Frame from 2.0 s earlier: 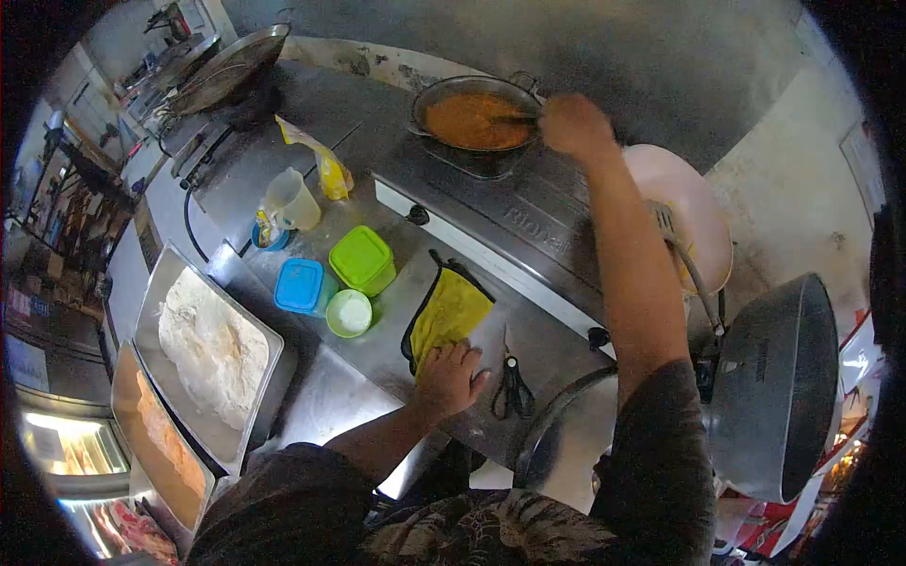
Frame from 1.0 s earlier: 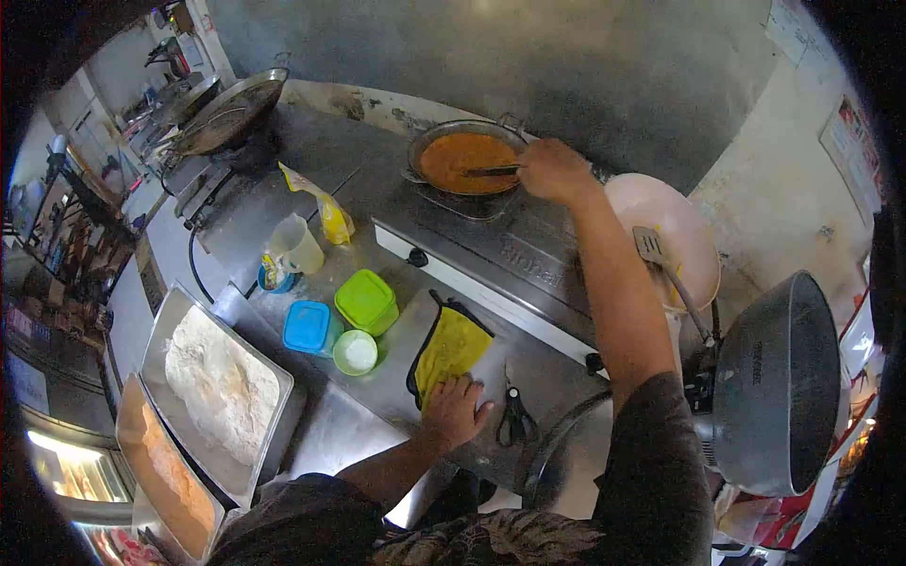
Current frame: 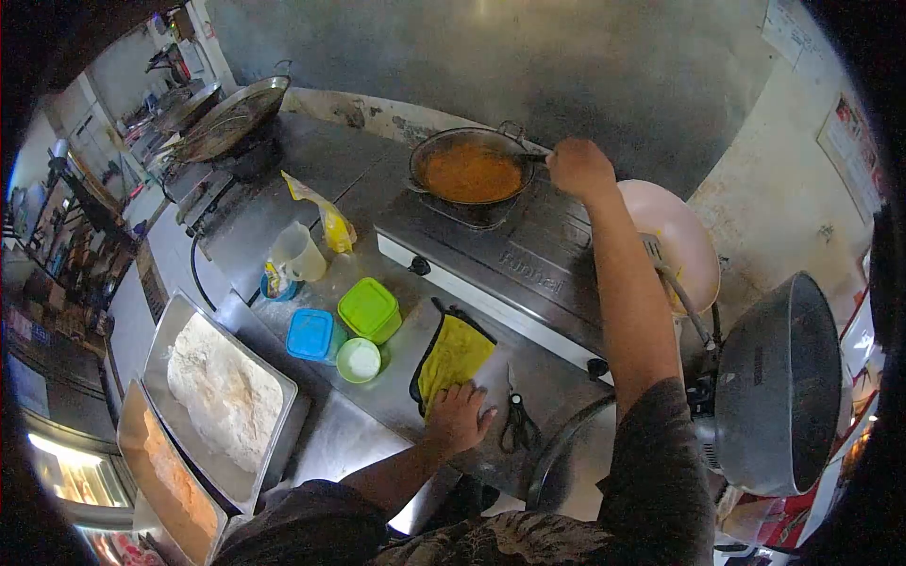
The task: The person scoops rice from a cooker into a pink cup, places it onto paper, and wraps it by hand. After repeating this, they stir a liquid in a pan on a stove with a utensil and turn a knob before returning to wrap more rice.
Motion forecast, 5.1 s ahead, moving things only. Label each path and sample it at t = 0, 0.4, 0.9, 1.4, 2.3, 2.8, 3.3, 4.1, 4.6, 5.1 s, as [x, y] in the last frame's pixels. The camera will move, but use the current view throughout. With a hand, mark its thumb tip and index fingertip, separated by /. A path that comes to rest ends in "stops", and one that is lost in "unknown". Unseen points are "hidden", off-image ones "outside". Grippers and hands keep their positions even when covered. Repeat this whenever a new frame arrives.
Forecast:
metal tongs: [531, 157] [505, 193] [521, 179] [507, 191] [510, 184] [509, 167] [517, 194] [513, 183] [530, 158] [522, 152]
right hand: [548, 161]/[559, 158] [525, 191]/[534, 208] [541, 184]/[552, 186] [531, 196]/[538, 194] [526, 192]/[532, 188] [523, 176]/[533, 175] [548, 194]/[555, 190] [535, 187]/[538, 183] [553, 166]/[561, 160] [551, 164]/[555, 159]

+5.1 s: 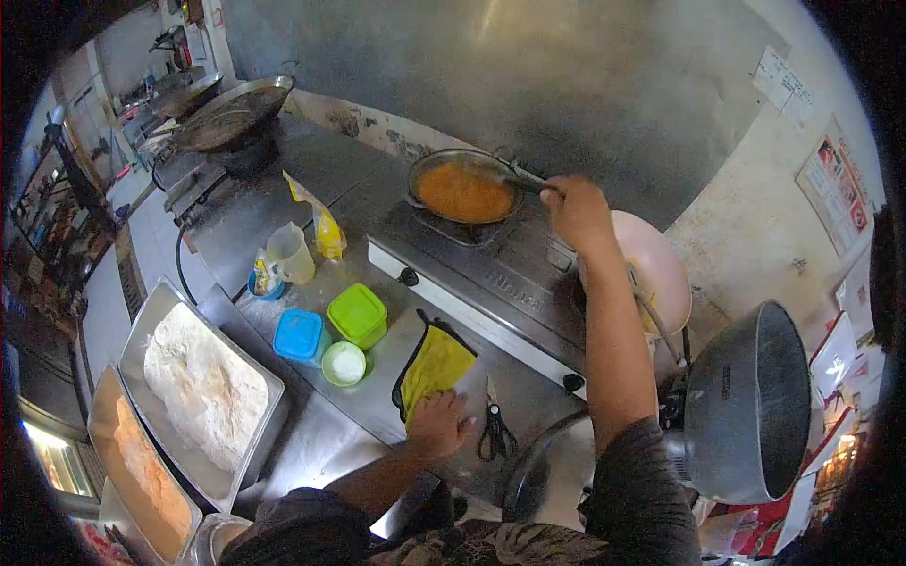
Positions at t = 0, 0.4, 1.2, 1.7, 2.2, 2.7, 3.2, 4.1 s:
metal tongs: [524, 178] [509, 204] [500, 209] hidden hidden hidden hidden hidden
left hand: [473, 417]/[462, 400] [411, 277]/[402, 282] [458, 336]/[452, 324] unknown
right hand: [547, 191]/[550, 187] [539, 215]/[546, 208] [510, 395]/[509, 382] outside unknown

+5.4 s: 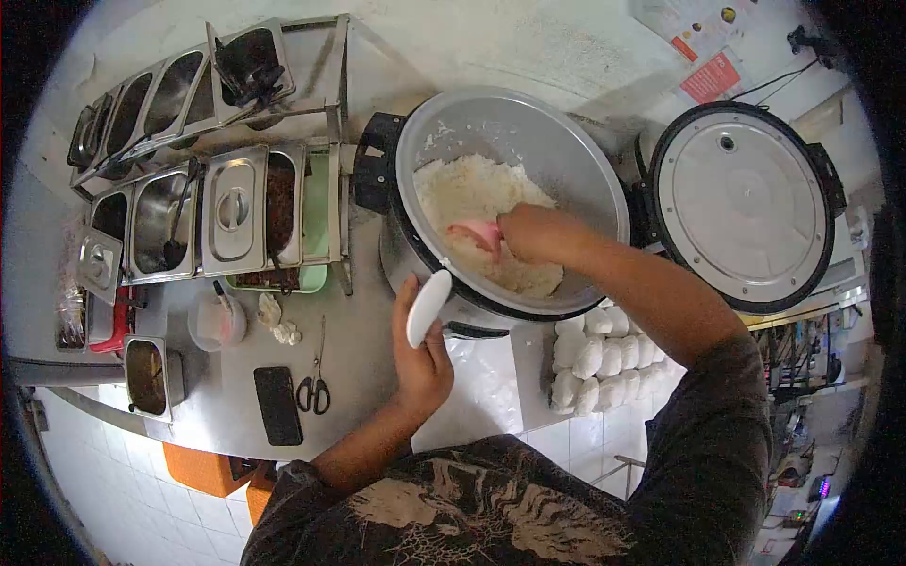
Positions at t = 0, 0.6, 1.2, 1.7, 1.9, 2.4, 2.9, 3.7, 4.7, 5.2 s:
pink rice scoop cup: [478, 236] [489, 231] [611, 267] [626, 260] [643, 250] [641, 251] [641, 262] [658, 268] [498, 424] [673, 390]
white rice paddle: [428, 307] [412, 241] [580, 226] [552, 186] [589, 216] [572, 194] [578, 186] [579, 154] [365, 397] [365, 397]
molded rice portion: hidden [477, 238] [632, 245] [638, 251] [656, 235] [650, 240] [647, 247] [658, 252] [520, 401] [481, 432]
left hand: [434, 319]/[434, 301] [426, 292]/[418, 282] [553, 296]/[579, 255] [532, 228]/[559, 191] [562, 265]/[592, 232] [549, 227]/[586, 204] [556, 225]/[587, 202] [561, 225]/[589, 188] [444, 450]/[447, 428] [438, 433]/[430, 426]
right hand: [514, 245]/[515, 237] [519, 240]/[525, 254] [600, 279]/[602, 297] [621, 284]/[619, 293] [631, 267]/[627, 277] [633, 274]/[629, 282] [628, 282]/[620, 289] [641, 280]/[632, 283] [514, 422]/[495, 410] [623, 377]/[665, 353]

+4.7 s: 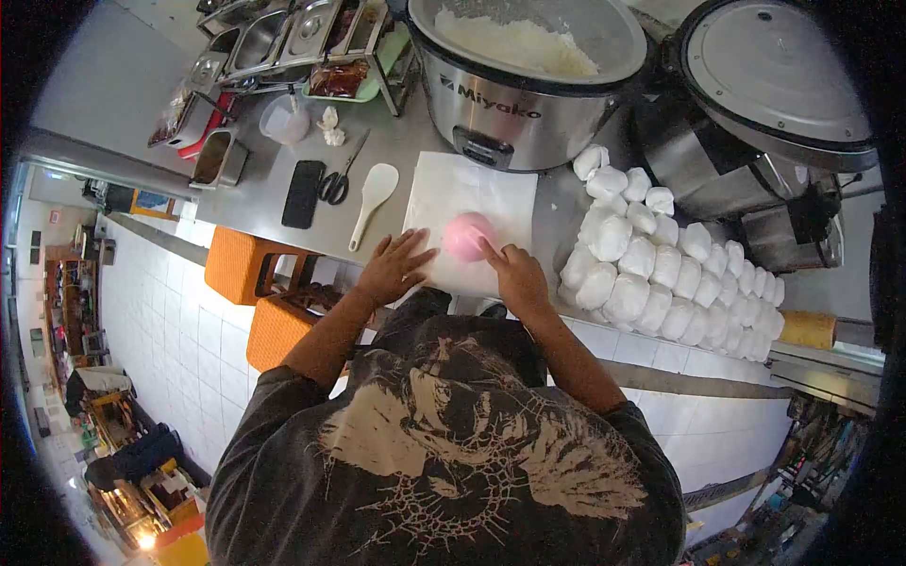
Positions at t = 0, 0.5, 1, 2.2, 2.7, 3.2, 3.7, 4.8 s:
pink rice scoop cup: [470, 238] [568, 58] [460, 48] stops
white wrapping paper sheet: [469, 216] [469, 216] [459, 221] [459, 231] [458, 230] [459, 228] [466, 224] [458, 242]
molded rice portion: [476, 177] [449, 240] [449, 240] [449, 240] [449, 240] [449, 240] hidden hidden
left hand: [422, 275]/[435, 252] [421, 248]/[418, 242] [419, 243]/[424, 235] [389, 279]/[396, 273] [397, 255]/[403, 247] [402, 240]/[404, 241] [414, 235]/[410, 236] [420, 221]/[422, 217]
right hand: [503, 270]/[484, 241] [576, 141]/[606, 81] [465, 220]/[483, 198] [506, 295]/[501, 282] [506, 287]/[494, 272] [504, 264]/[510, 260] [508, 263]/[514, 251] [509, 214]/[510, 213]

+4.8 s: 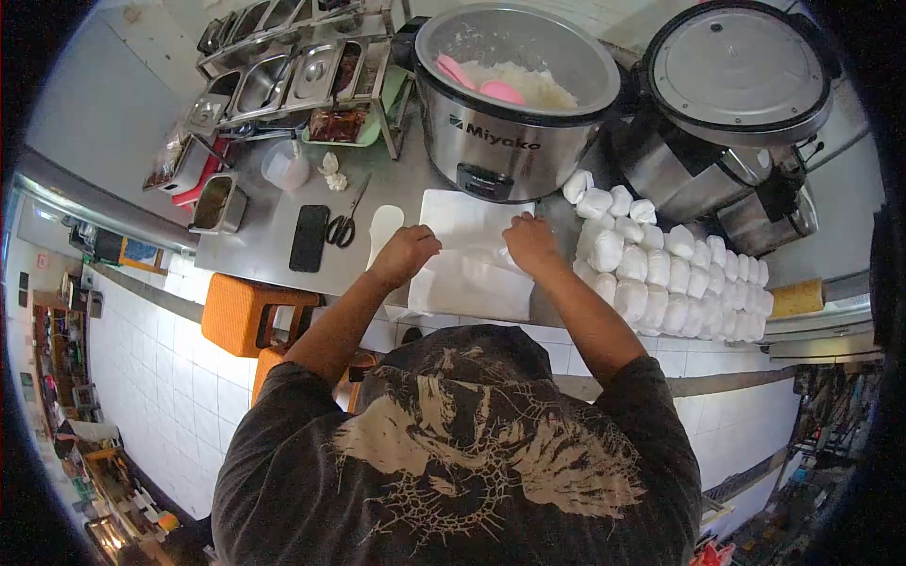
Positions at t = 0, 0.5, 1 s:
left hand: [434, 254]/[436, 250] [415, 259]/[429, 244] [457, 292]/[466, 258]
right hand: [513, 241]/[514, 240] [495, 267]/[483, 251] [477, 293]/[494, 262]

